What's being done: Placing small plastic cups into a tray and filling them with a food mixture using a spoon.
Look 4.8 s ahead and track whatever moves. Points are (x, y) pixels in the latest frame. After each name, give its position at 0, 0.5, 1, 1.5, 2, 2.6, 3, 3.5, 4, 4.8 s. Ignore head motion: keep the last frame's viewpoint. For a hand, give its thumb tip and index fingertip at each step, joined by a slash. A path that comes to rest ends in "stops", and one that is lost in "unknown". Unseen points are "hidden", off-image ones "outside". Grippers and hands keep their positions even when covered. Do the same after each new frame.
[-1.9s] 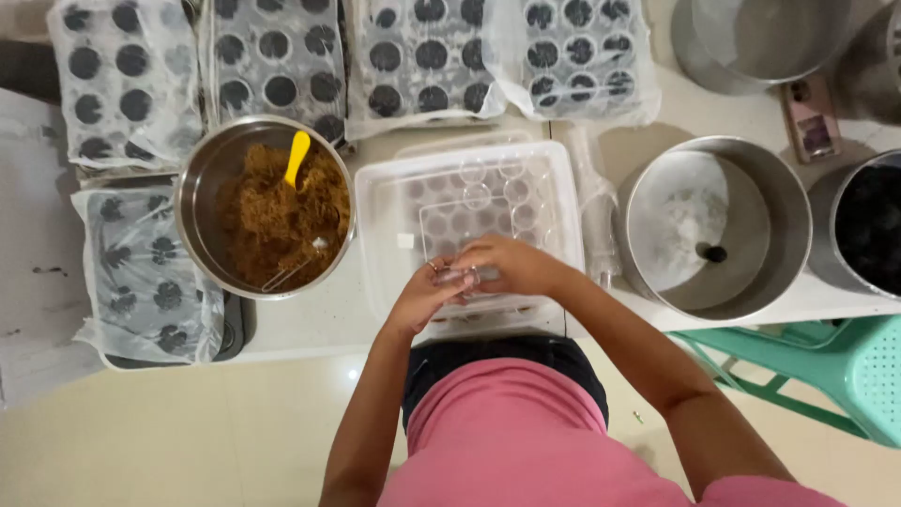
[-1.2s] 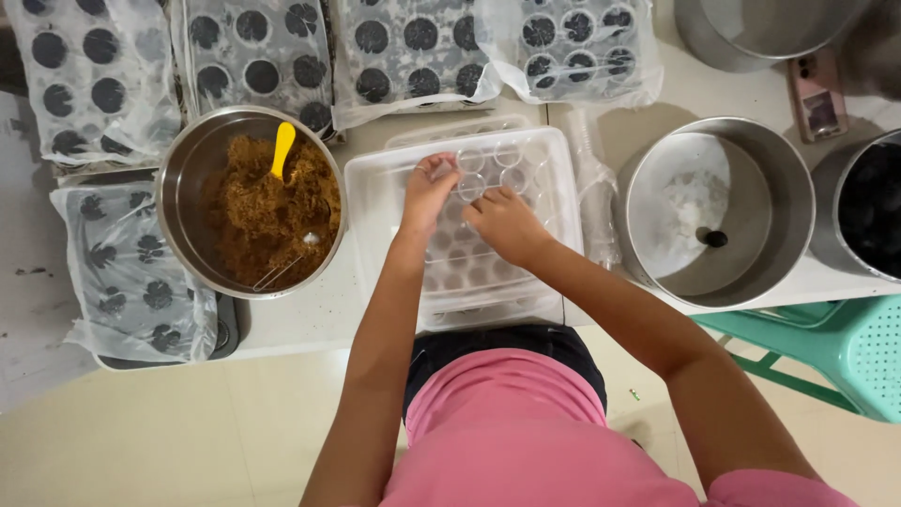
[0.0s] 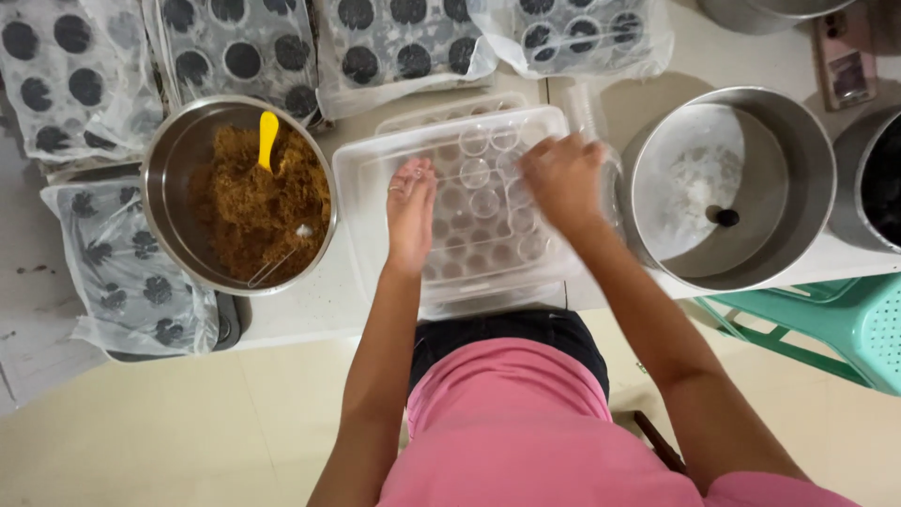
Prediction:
small clear plastic cup: (532, 246) (532, 246) (527, 238) (530, 233) (527, 239) (529, 237) (530, 239) (523, 244) (523, 244) (483, 234)
left hand: (425, 178)/(415, 163) (430, 203)/(424, 190) (428, 200)/(420, 185) (425, 207)/(419, 192) (425, 208)/(421, 192) (424, 206)/(418, 191) (425, 207)/(419, 192) (427, 207)/(420, 190) (431, 205)/(425, 187) (362, 283)/(367, 263)
right hand: (528, 176)/(529, 162) (521, 160)/(529, 161) (526, 223)/(528, 219) (528, 229)/(531, 231) (523, 239)/(521, 234) (522, 243)/(525, 242) (524, 245)/(528, 244) (523, 173)/(510, 166) (518, 175)/(515, 169) (490, 254)/(477, 228)

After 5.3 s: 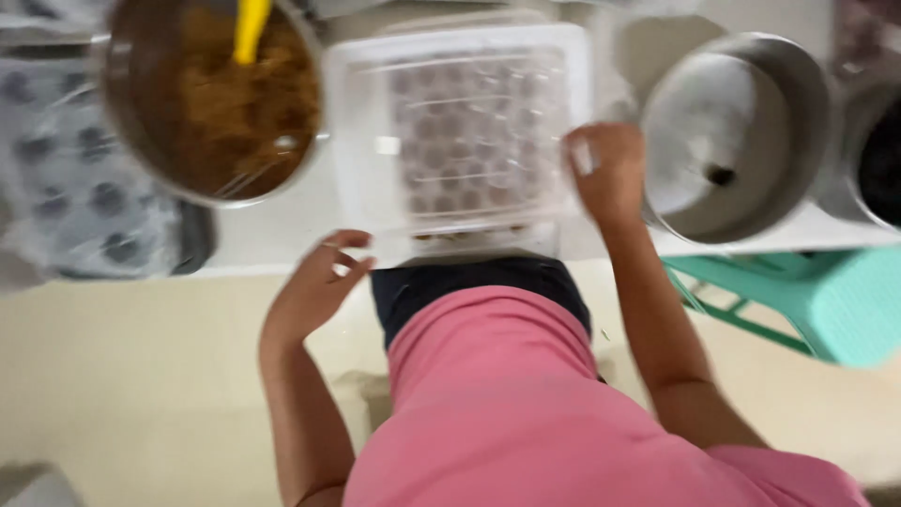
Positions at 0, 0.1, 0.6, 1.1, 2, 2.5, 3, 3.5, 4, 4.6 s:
plastic sleeve of clear cups: (608, 87) (608, 87) (594, 123) (578, 135) (572, 131) (587, 145) (639, 168) (638, 153) (616, 164) (651, 183)
left hand: (375, 266)/(373, 246) (368, 252)/(366, 228) (528, 251)/(537, 229) (585, 194)/(638, 143) (567, 119)/(601, 93) (590, 64)/(600, 67) (610, 135)/(664, 92) (707, 178)/(726, 125) (675, 200)/(685, 140) (641, 217)/(665, 182)
right hand: (570, 154)/(578, 138) (649, 145)/(660, 139) (577, 185)/(610, 178) (561, 195)/(594, 186) (577, 191)/(598, 177) (599, 204)/(633, 195) (642, 157)/(686, 148) (616, 161)/(638, 139) (599, 177)/(643, 153) (616, 215)/(672, 185)

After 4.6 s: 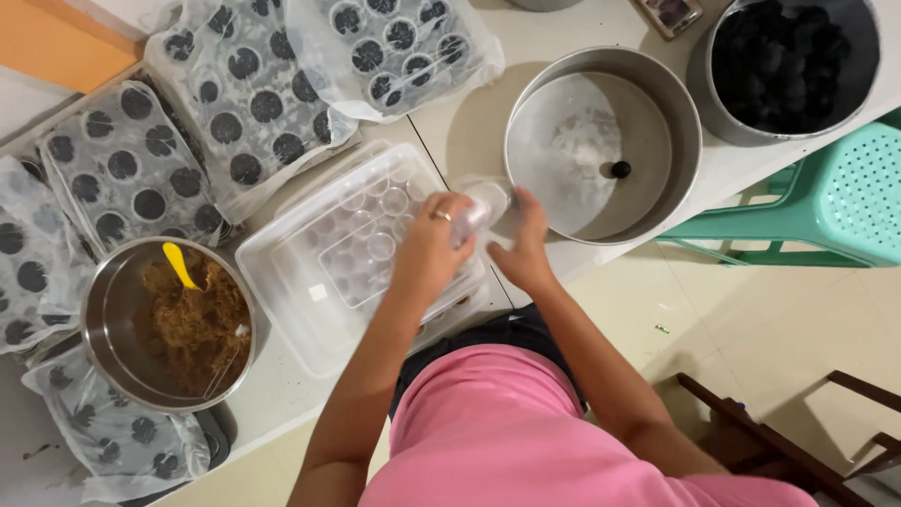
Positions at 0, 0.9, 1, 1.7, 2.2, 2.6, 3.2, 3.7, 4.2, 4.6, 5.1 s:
plastic sleeve of clear cups: (476, 208) (499, 211) (497, 207) (483, 162) (473, 159) stops
short stack of clear cups: hidden hidden hidden (540, 302) (477, 291) (451, 321) (379, 259) (371, 252) (343, 278) (340, 291) (385, 295)
left hand: (474, 241)/(469, 208) (537, 254)/(509, 245) (534, 248)/(506, 243) (543, 273)/(547, 287) (497, 295)/(482, 257) (467, 316)/(464, 286) (364, 239)/(360, 214) (354, 230)/(362, 209) (320, 263)/(333, 236) (316, 278)/(327, 249) (369, 271)/(379, 250)
right hand: (490, 238)/(517, 193) (519, 227)/(505, 236) (520, 227)/(505, 235) (502, 189)/(494, 195) (511, 293)/(491, 250) (484, 335)/(443, 298) (397, 189)/(388, 186) (413, 214)/(404, 208) (409, 256)/(391, 246) (401, 243)/(391, 233) (402, 247)/(380, 232)

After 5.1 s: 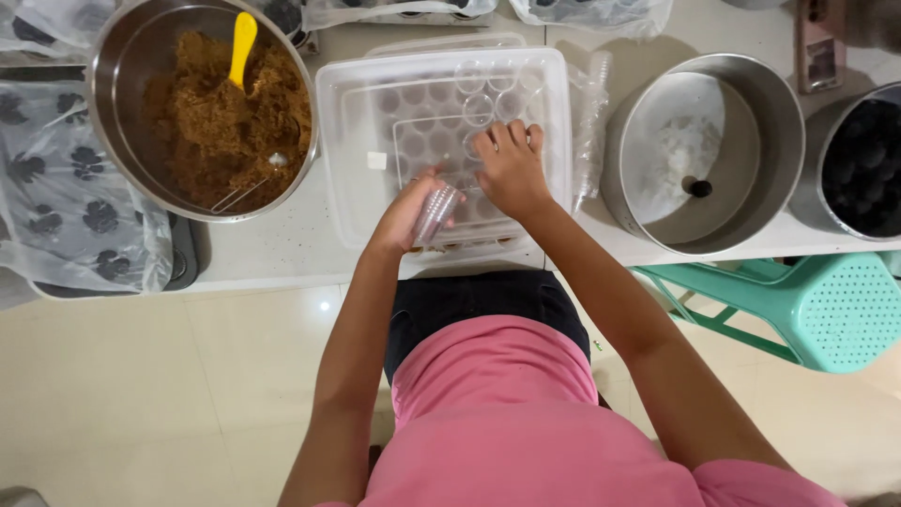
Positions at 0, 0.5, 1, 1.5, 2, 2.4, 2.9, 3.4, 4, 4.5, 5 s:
short stack of clear cups: (435, 213) (409, 234) (456, 273) (416, 267) (423, 269) (444, 272) (386, 258) (363, 267) (401, 237) (349, 245) (351, 257)
small clear plastic cup: hidden hidden (510, 246) (488, 220) (490, 217) (480, 219) (463, 222) stops
small clear plastic cup: hidden hidden hidden hidden hidden (476, 248) (454, 150) (438, 82) stops
small clear plastic cup: hidden hidden hidden hidden hidden hidden hidden hidden (419, 231) (438, 136) (422, 115)
left hand: (437, 180)/(447, 163) (404, 208)/(408, 182) (476, 256)/(475, 224) (422, 244)/(427, 227) (436, 253)/(437, 228) (460, 256)/(457, 237) (389, 234)/(393, 225) (349, 246)/(348, 229) (414, 230)/(407, 210) (364, 239)/(362, 222) (367, 256)/(365, 237)
right hand: (480, 173)/(475, 146) (521, 144)/(518, 121) (499, 276)/(479, 231) (493, 241)/(473, 213) (510, 229)/(476, 213) (476, 281)/(437, 250) (446, 177)/(433, 136) (444, 110)/(428, 72) (440, 270)/(379, 216) (437, 160)/(425, 121) (440, 141)/(416, 112)

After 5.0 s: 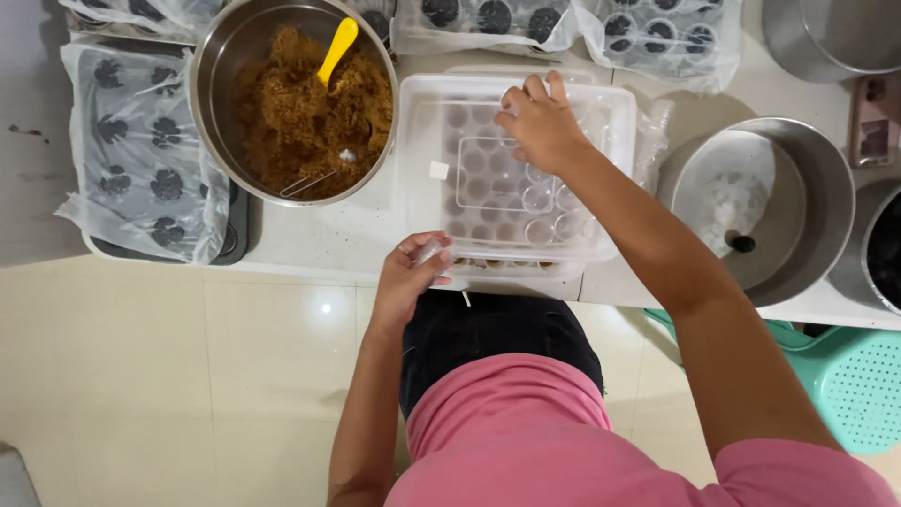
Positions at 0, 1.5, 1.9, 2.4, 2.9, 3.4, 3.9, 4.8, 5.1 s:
short stack of clear cups: (427, 253) (481, 272) (503, 273) (459, 266) (500, 277) (441, 265) (407, 280) (445, 268) (452, 266)
small clear plastic cup: (538, 231) (538, 231) (538, 231) (538, 231) (538, 231) hidden hidden (542, 200) (546, 201)
small clear plastic cup: hidden hidden (526, 247) (518, 194) stops
small clear plastic cup: hidden hidden hidden hidden (536, 262) (522, 225) (521, 230) (518, 239) (518, 239)
left hand: (444, 254)/(440, 236) (495, 258)/(490, 242) (514, 255)/(511, 245) (469, 245)/(471, 236) (507, 264)/(501, 252) (449, 248)/(446, 245) (406, 258)/(402, 253) (444, 247)/(442, 239) (462, 252)/(457, 242)
right hand: (519, 157)/(503, 127) (531, 205)/(529, 159) (530, 284)/(504, 249) (531, 226)/(514, 202) (524, 295)/(504, 255) (520, 236)/(512, 218) (473, 201)/(473, 193) (530, 251)/(526, 246) (548, 251)/(543, 243)

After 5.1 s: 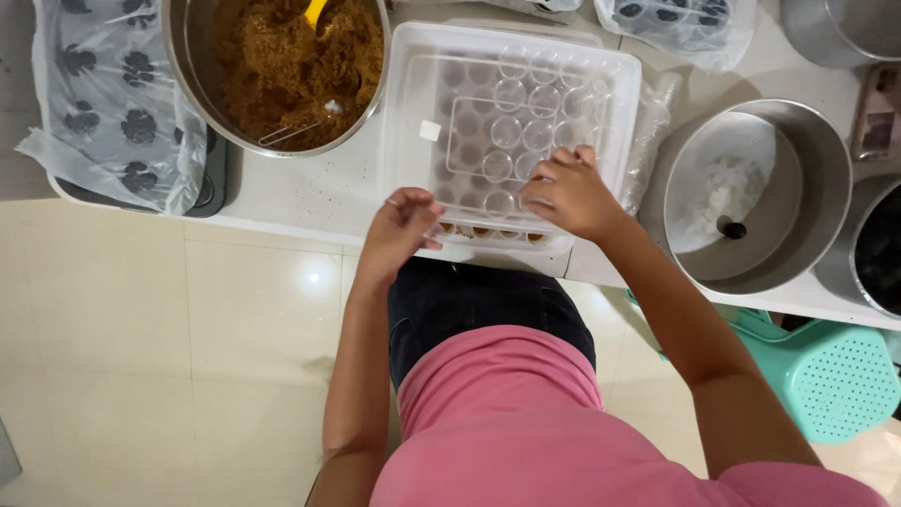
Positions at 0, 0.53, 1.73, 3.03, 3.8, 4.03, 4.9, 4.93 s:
short stack of clear cups: (427, 223) (504, 221) (503, 206) (383, 198) (324, 213) (327, 216) (376, 191) (380, 190)
small clear plastic cup: hidden hidden hidden (412, 185) (461, 67) (458, 68) (453, 57) (453, 57)
left hand: (437, 207)/(434, 198) (528, 200)/(519, 211) (523, 188)/(500, 171) (396, 192)/(404, 177) (332, 216)/(345, 199) (337, 217)/(348, 201) (398, 184)/(405, 167) (399, 184)/(407, 165)
right hand: (529, 215)/(524, 206) (541, 222)/(543, 218) (607, 295)/(600, 267) (405, 225)/(390, 174) (470, 91)/(454, 56) (473, 90)/(454, 60) (425, 170)/(420, 146) (428, 165)/(427, 147)

